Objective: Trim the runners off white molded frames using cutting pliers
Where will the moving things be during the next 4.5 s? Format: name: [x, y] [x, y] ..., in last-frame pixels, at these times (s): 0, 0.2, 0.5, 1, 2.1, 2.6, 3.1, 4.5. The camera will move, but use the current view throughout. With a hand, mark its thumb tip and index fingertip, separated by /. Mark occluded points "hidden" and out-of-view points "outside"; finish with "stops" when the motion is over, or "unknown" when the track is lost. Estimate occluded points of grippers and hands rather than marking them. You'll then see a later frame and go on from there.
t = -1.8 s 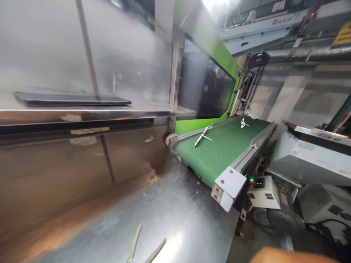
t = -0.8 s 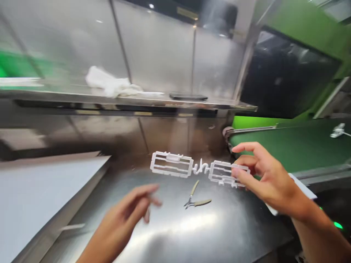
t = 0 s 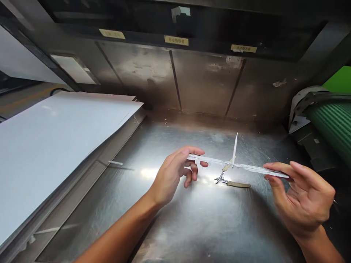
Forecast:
white molded frame pair with runner: [231, 164] [232, 159] [231, 159] [230, 158] [232, 158] [234, 157] [232, 158] [241, 156]
left hand: [193, 147]/[202, 153] [193, 149]/[200, 144] [193, 150]/[199, 139] [189, 143]/[197, 138] [197, 148]/[193, 140] [197, 148]/[195, 139] [196, 148]/[194, 143] [195, 148]/[196, 143]
right hand: [266, 177]/[294, 163] [262, 173]/[269, 161] [258, 173]/[278, 151] [257, 175]/[273, 150] [258, 177]/[269, 154] [261, 174]/[278, 153] [258, 176]/[281, 153] [263, 171]/[276, 149]

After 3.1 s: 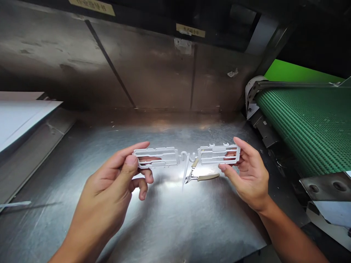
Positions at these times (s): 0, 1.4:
white molded frame pair with runner: [188, 156] [196, 153]

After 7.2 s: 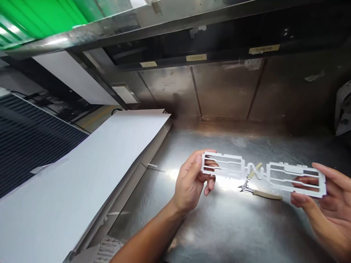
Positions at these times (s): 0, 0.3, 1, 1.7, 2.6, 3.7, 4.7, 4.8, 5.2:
white molded frame pair with runner: [256, 171] [255, 171] [255, 172] [257, 165] [241, 159] [248, 164] [254, 174] [255, 175] [257, 176]
beige-handled cutting pliers: [252, 187] [252, 187] [252, 187] [252, 187] [254, 185] [262, 189] [258, 191] [259, 192] [261, 190]
left hand: [202, 154]/[214, 154] [200, 155]/[214, 151] [201, 155]/[215, 157] [213, 164]/[217, 153] [225, 167]/[218, 163] [231, 172]/[228, 169] [234, 179]/[232, 175] [235, 180]/[232, 177] [237, 181]/[234, 178]

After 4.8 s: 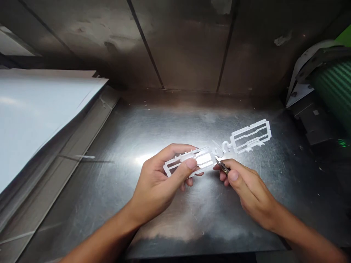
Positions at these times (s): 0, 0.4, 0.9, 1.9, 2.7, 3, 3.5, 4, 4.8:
white molded frame pair with runner: [221, 150] [223, 150] [224, 150] [199, 172] [194, 153] [200, 162] [206, 154] [203, 157] [203, 159]
beige-handled cutting pliers: [223, 167] [227, 165] [228, 165] [200, 188] [219, 183] [243, 168] [250, 157] [232, 161] [234, 162]
left hand: [197, 158]/[197, 155] [200, 160]/[198, 157] [200, 161]/[201, 158] [206, 164]/[206, 159] [203, 156]/[191, 157] [209, 165]/[206, 169] [199, 151]/[192, 151] [198, 154]/[192, 150] [199, 154]/[193, 152]
right hand: [227, 170]/[214, 177] [228, 169]/[219, 179] [227, 169]/[222, 182] [202, 195]/[210, 199] [206, 190]/[211, 179] [224, 167]/[224, 173] [246, 164]/[236, 147] [230, 165]/[224, 142] [233, 165]/[234, 137]

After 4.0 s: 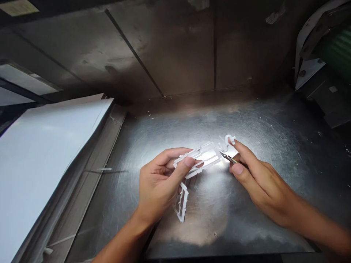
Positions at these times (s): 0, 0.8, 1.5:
beige-handled cutting pliers: [230, 159] [231, 161] [230, 166]
right hand: [231, 163]/[224, 140] [234, 163]/[234, 132] [235, 168]/[226, 137]

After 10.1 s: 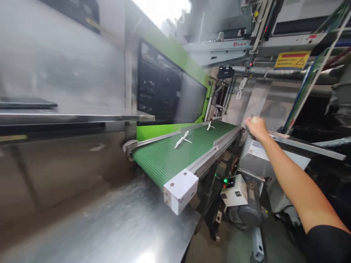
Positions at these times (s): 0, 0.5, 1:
beige-handled cutting pliers: [254, 120] [224, 136] [150, 177]
white molded frame pair with runner: [183, 139] [175, 138] [69, 229]
right hand: [239, 118]/[242, 121] [169, 142]/[175, 141] [127, 189]/[137, 187]

